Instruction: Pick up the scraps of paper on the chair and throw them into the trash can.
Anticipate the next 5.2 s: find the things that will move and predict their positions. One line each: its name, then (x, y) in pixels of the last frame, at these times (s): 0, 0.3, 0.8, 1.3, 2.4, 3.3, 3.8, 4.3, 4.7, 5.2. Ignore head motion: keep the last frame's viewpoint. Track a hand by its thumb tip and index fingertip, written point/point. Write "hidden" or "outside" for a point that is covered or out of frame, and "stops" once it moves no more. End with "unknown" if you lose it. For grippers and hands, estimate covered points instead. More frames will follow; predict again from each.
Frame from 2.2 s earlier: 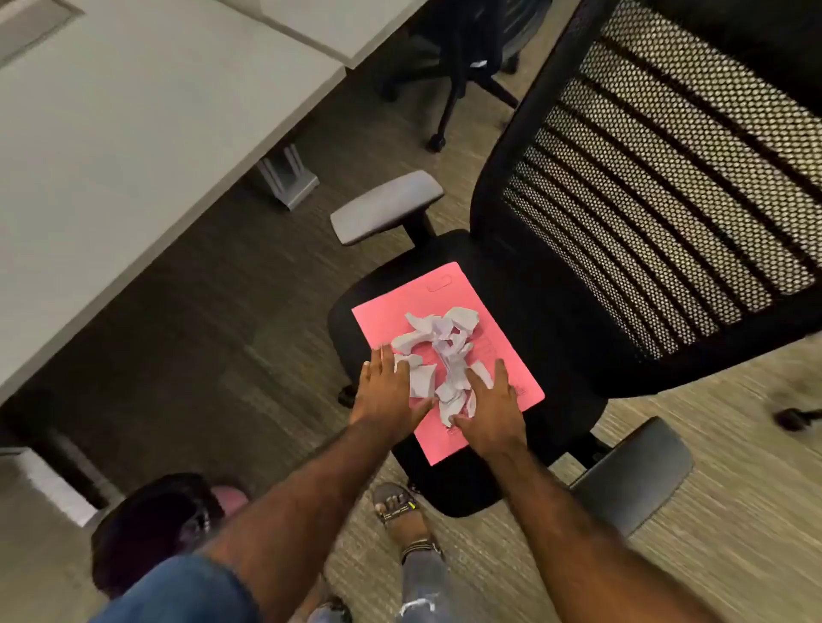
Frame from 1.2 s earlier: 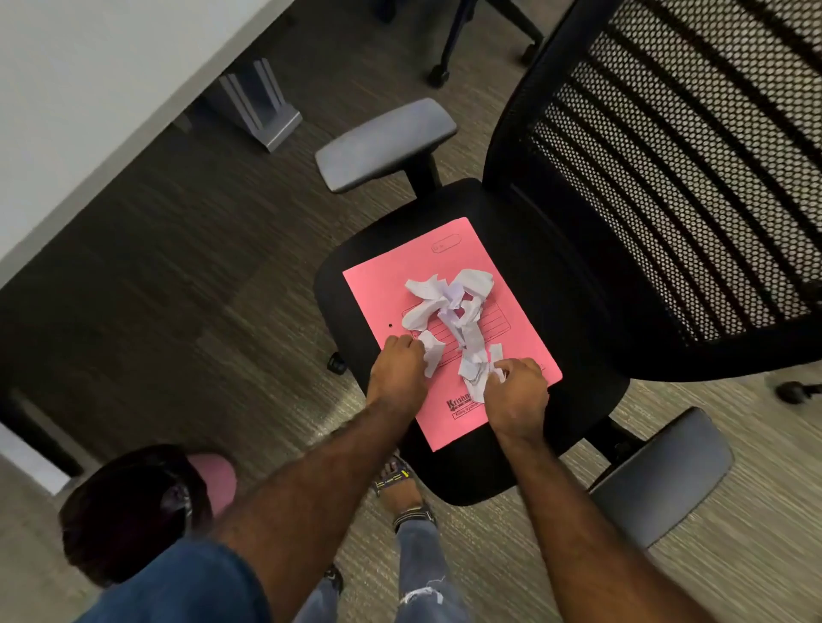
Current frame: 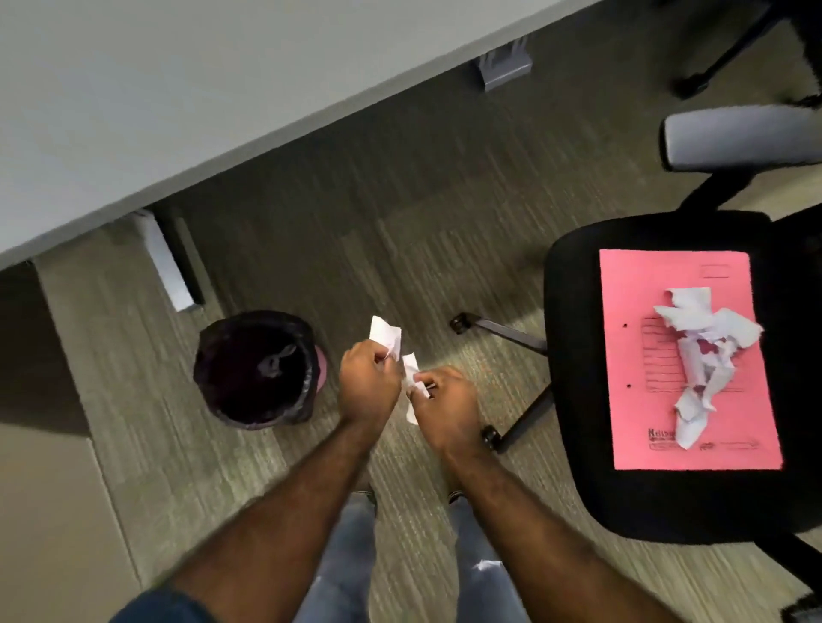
white paper scrap: (385, 337) (293, 360) (220, 384) (233, 392) hidden hidden hidden hidden hidden hidden
narrow white paper scrap: (412, 383) (327, 395) (254, 396) (219, 374) hidden hidden hidden hidden hidden hidden
white paper scrap: (679, 317) (679, 317) (679, 317) (679, 317) (679, 317) (679, 317) (693, 328) (687, 337) (665, 321) (463, 328)
twisted white paper scrap: (691, 419) (691, 419) (691, 419) (691, 419) (691, 419) (691, 419) (700, 411) (713, 417) (709, 418) (486, 351)
left hand: (391, 357)/(390, 362) (299, 377)/(299, 381) (228, 391)/(224, 394) (213, 389)/(209, 385) (428, 345)/(420, 335) (652, 355)/(652, 319) (671, 339)/(676, 318) (665, 328)/(668, 318) (631, 324)/(635, 319) (439, 342)/(445, 333)
right hand: (413, 391)/(414, 382) (330, 402)/(333, 391) (258, 404)/(267, 396) (228, 396)/(236, 373) (472, 392)/(487, 360) (667, 402)/(731, 393) (686, 408)/(702, 400) (711, 420)/(725, 417) (712, 412)/(738, 415) (490, 365)/(491, 356)

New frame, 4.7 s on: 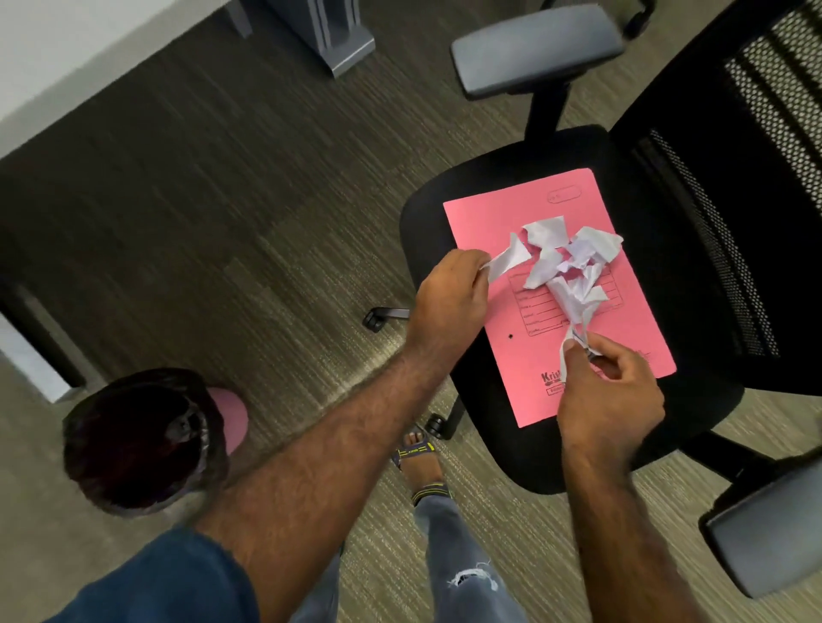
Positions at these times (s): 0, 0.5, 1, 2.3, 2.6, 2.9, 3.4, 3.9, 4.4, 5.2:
white paper scrap: (509, 257) (318, 324) (146, 405) hidden hidden hidden hidden hidden hidden hidden
twisted white paper scrap: (574, 347) (350, 342) (170, 404) hidden hidden hidden hidden hidden hidden hidden
folded white paper scrap: (572, 302) (572, 302) (572, 302) (572, 302) (572, 302) (572, 302) (572, 302) (572, 302) (563, 298) (554, 332)
left hand: (478, 270)/(482, 263) (283, 352)/(289, 340) (121, 439)/(120, 433) (90, 447)/(78, 443) (148, 384)/(143, 381) (241, 323)/(234, 318) (446, 268)/(437, 246) (541, 295)/(537, 260) (534, 292)/(545, 267) (545, 271)/(534, 265)
right hand: (578, 339)/(600, 334) (343, 361)/(342, 351) (144, 423)/(143, 409) (98, 459)/(106, 422) (183, 412)/(183, 377) (277, 354)/(272, 319) (475, 295)/(488, 259) (552, 299)/(595, 266) (569, 303)/(581, 288) (557, 336)/(555, 329)

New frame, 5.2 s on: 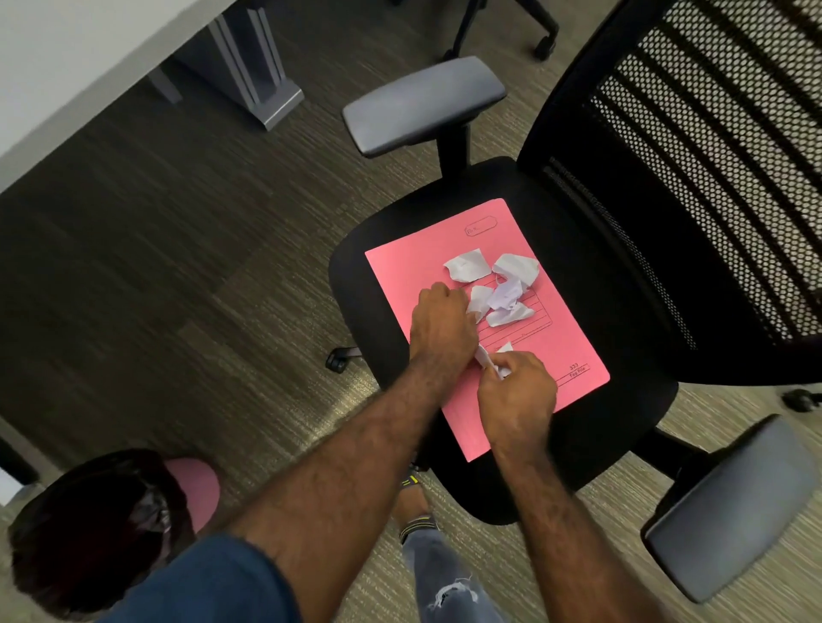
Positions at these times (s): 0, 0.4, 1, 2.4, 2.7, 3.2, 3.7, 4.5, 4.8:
white paper scrap: (479, 303) (461, 309) (270, 368) hidden hidden hidden hidden hidden hidden
folded white paper scrap: (493, 360) (482, 369) (317, 391) hidden hidden hidden hidden hidden hidden
square white paper scrap: (467, 266) (467, 266) (467, 266) (467, 266) (467, 266) (467, 266) (467, 266) (482, 272) (483, 289)
crumpled white paper scraps: (511, 288) (511, 288) (511, 288) (511, 288) (511, 288) (511, 288) (511, 288) (506, 307) (500, 314)
left hand: (471, 305)/(462, 299) (451, 321)/(449, 324) (255, 395)/(253, 401) outside (70, 518)/(65, 513) (238, 397)/(222, 388) (416, 333)/(394, 304) (488, 327)/(489, 280) (462, 316)/(472, 293)
right hand: (492, 366)/(491, 359) (480, 376)/(480, 371) (305, 411)/(304, 399) (45, 600)/(24, 582) (112, 563)/(95, 537) (265, 445)/(256, 403) (438, 352)/(456, 294) (497, 316)/(496, 287) (499, 316)/(492, 298)

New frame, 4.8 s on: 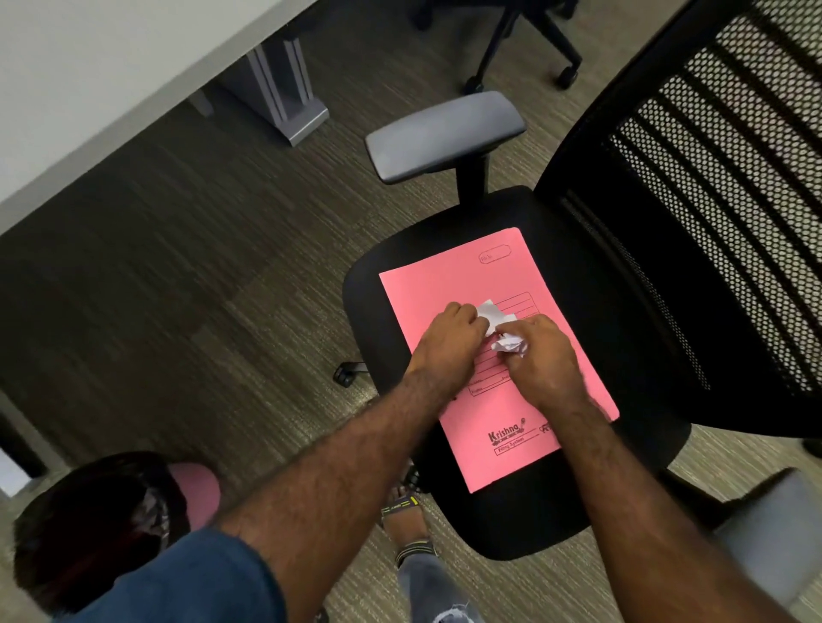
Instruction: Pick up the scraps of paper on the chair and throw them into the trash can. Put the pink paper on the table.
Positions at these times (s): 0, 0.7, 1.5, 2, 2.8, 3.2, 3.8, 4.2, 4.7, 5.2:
pink paper folder: (497, 356) (497, 356) (497, 356) (497, 356) (497, 356) (497, 356) (497, 356) (497, 356) (500, 350) (466, 358)
square white paper scrap: (493, 316) (393, 351) (172, 428) (33, 525) hidden hidden hidden hidden hidden hidden
crumpled white paper scraps: (510, 343) (421, 371) (191, 434) (44, 526) hidden hidden hidden hidden hidden hidden
left hand: (471, 343)/(482, 321) (388, 373)/(394, 369) (173, 459)/(174, 450) (28, 554)/(27, 545) outside (64, 560)/(64, 539) (252, 416)/(249, 415) (371, 385)/(365, 384) (441, 389)/(427, 381) (409, 399)/(408, 379)
right hand: (509, 346)/(502, 326) (407, 379)/(404, 345) (181, 448)/(173, 426) (30, 549)/(30, 527) outside (55, 562)/(84, 506) (295, 407)/(313, 372) (443, 351)/(473, 325) (506, 352)/(561, 329) (484, 377)/(537, 339)

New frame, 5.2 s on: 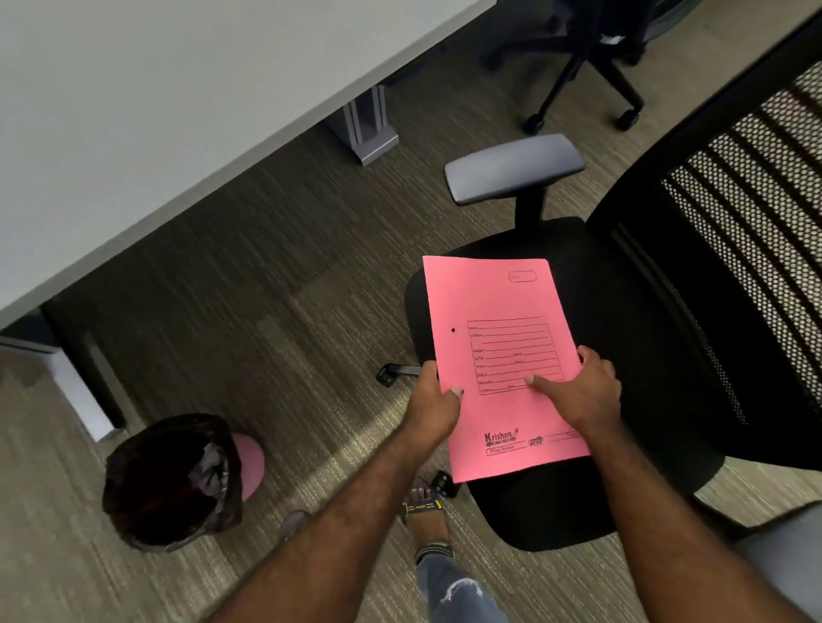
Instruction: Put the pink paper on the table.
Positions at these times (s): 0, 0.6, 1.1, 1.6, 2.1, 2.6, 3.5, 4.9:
pink paper folder: (509, 365) (439, 339) (346, 299) (175, 224) outside outside outside outside
left hand: (458, 388)/(458, 371) (360, 380)/(358, 359) (213, 367)/(219, 337) outside outside outside outside outside
right hand: (525, 381)/(577, 354) (488, 356)/(512, 313) (413, 303)/(432, 230) (202, 193)/(223, 109) outside outside outside outside

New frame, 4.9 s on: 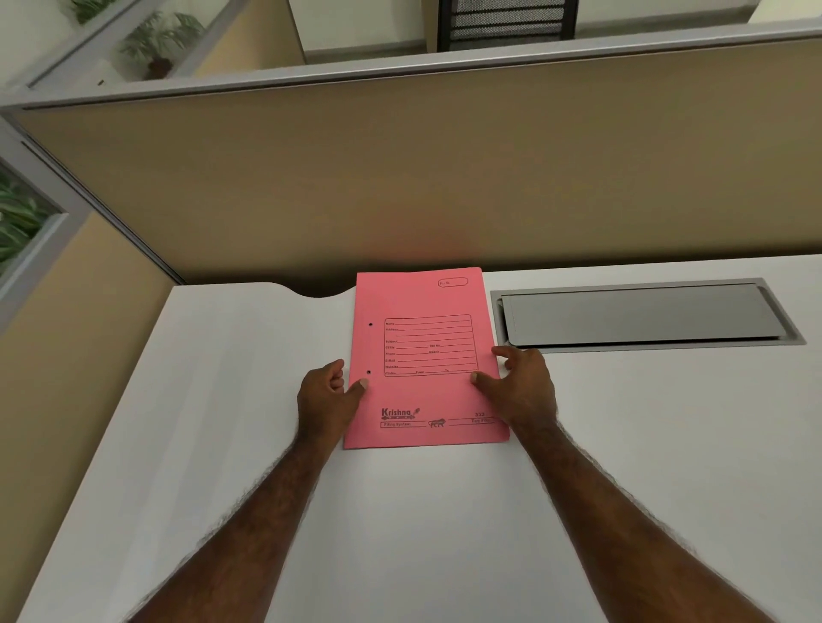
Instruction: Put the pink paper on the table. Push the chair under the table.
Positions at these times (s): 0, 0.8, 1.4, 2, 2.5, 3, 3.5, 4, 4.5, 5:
left hand: (367, 379)/(338, 363) (347, 513)/(323, 476) outside outside unknown
right hand: (468, 371)/(495, 349) (458, 513)/(500, 459) outside outside unknown

